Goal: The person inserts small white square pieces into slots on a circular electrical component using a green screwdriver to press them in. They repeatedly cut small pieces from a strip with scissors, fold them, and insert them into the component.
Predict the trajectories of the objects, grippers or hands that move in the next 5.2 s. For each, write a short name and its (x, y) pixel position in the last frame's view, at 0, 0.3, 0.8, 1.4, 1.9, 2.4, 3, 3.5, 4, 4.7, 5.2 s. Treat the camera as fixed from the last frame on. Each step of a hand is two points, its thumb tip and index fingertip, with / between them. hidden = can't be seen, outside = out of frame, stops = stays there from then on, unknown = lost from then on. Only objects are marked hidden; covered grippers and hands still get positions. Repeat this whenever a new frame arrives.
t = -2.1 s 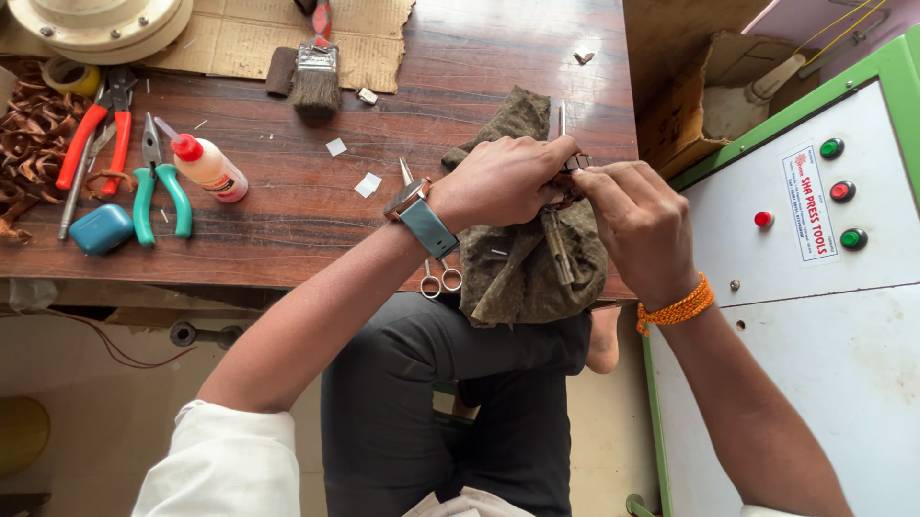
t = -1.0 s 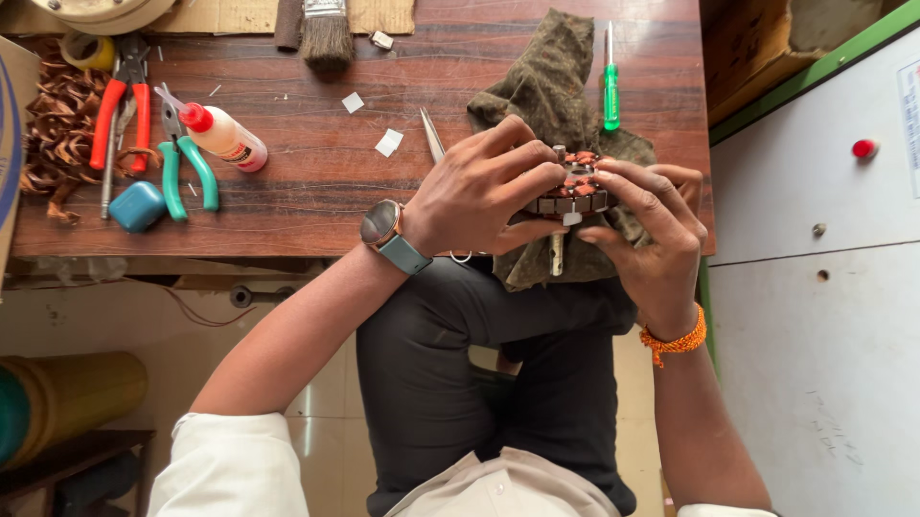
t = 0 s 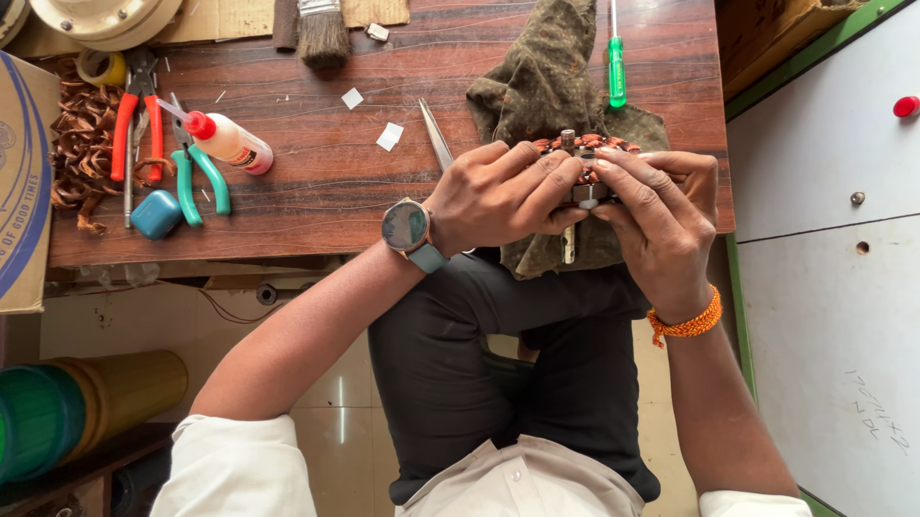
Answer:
circular stator with copper windings and shaft: (581, 172) (581, 170) (580, 171) (576, 177) (582, 172) (568, 175) (559, 155) (565, 133) (587, 200) (577, 170) (583, 186)
green screwdriver: (615, 55) (615, 55) (615, 55) (615, 55) (615, 55) (615, 55) (615, 55) (615, 55) (628, 62) (750, 77) (754, 196)
left hand: (585, 209)/(577, 151) (591, 207)/(573, 161) (588, 204)/(569, 168) (580, 217)/(570, 168) (550, 197)/(583, 156) (546, 210)/(572, 163) (551, 177)/(528, 105) (540, 144)/(547, 71) (567, 240)/(618, 141) (577, 195)/(568, 154) (586, 214)/(588, 167)
right hand: (584, 203)/(600, 162) (590, 200)/(603, 161) (589, 196)/(600, 167) (578, 213)/(591, 163) (583, 192)/(604, 134) (582, 195)/(601, 144) (587, 182)/(604, 145) (556, 215)/(547, 190) (626, 77)/(653, 37) (758, 108)/(768, 50) (726, 225)/(732, 156)

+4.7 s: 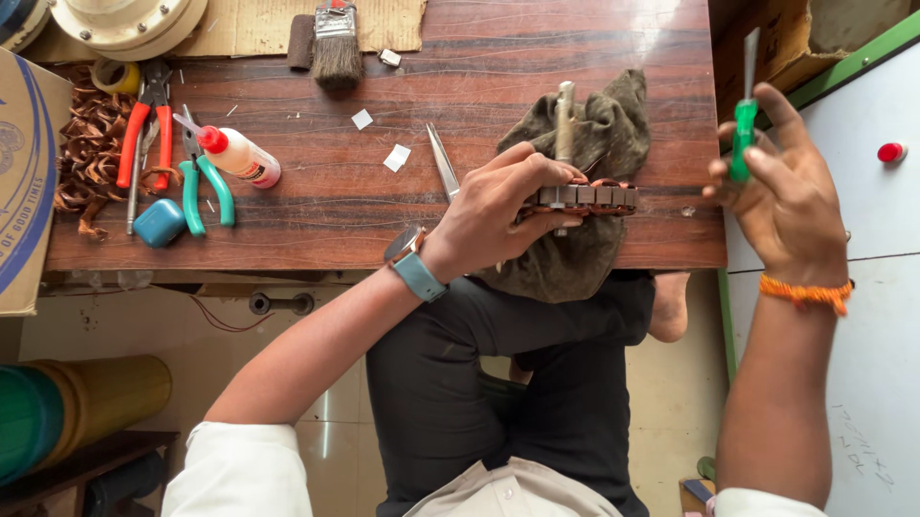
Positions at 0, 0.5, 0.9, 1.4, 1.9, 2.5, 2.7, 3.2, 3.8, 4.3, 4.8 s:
circular stator with copper windings and shaft: (578, 198) (583, 213) (585, 212) (589, 211) (587, 205) (587, 200) (585, 203) (576, 188) (568, 187) stops
green screwdriver: (745, 118) (748, 234) (670, 260) (631, 249) (638, 238) (688, 197) (738, 142) (803, 157) (626, 138) stops
left hand: (577, 222)/(570, 182) (585, 241)/(588, 197) (586, 238)/(595, 190) (600, 239)/(616, 183) (597, 226)/(619, 180) (591, 232)/(611, 174) (588, 233)/(607, 175) (583, 213)/(593, 159) (571, 214)/(578, 163) (552, 194)/(558, 142) (562, 204)/(581, 144)
right hand: (751, 147)/(761, 93) (721, 258)/(727, 193) (646, 271)/(643, 226) (645, 276)/(641, 238) (646, 250)/(629, 216) (681, 199)/(659, 180) (756, 141)/(730, 105) (753, 178)/(762, 151) (614, 215)/(619, 183) (603, 202)/(593, 169) (607, 186)/(591, 182)

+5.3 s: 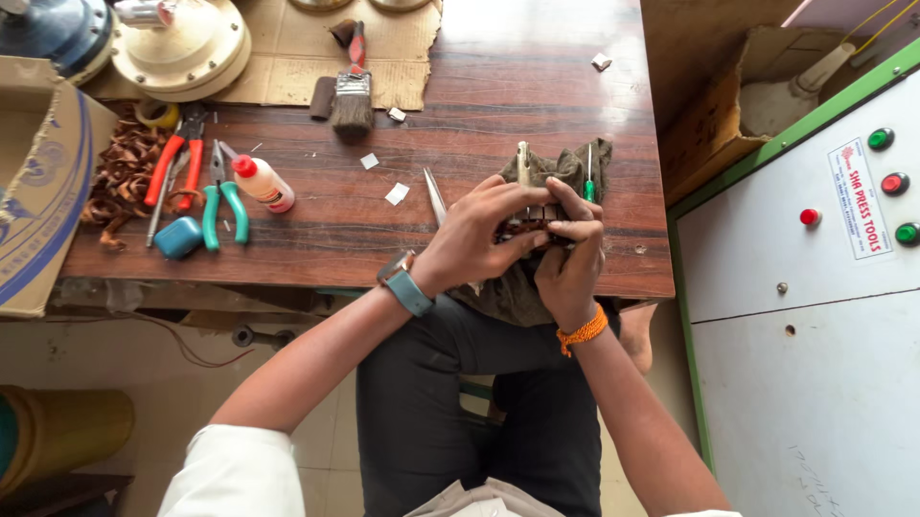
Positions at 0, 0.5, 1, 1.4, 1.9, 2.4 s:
circular stator with copper windings and shaft: (532, 218) (512, 222) (525, 207) (544, 193) stops
small white square piece: (394, 197) (394, 197) (394, 197) (394, 197) (364, 220) (359, 285)
left hand: (539, 236)/(548, 191) (521, 228)/(525, 202) (533, 204)/(527, 162) (364, 229)/(379, 212) (375, 256)/(364, 231) (356, 293)/(355, 291)
right hand: (563, 227)/(561, 227) (544, 222)/(547, 224) (570, 210)/(565, 194) (596, 185)/(586, 160) (645, 223)/(649, 220) (576, 283)/(576, 280)

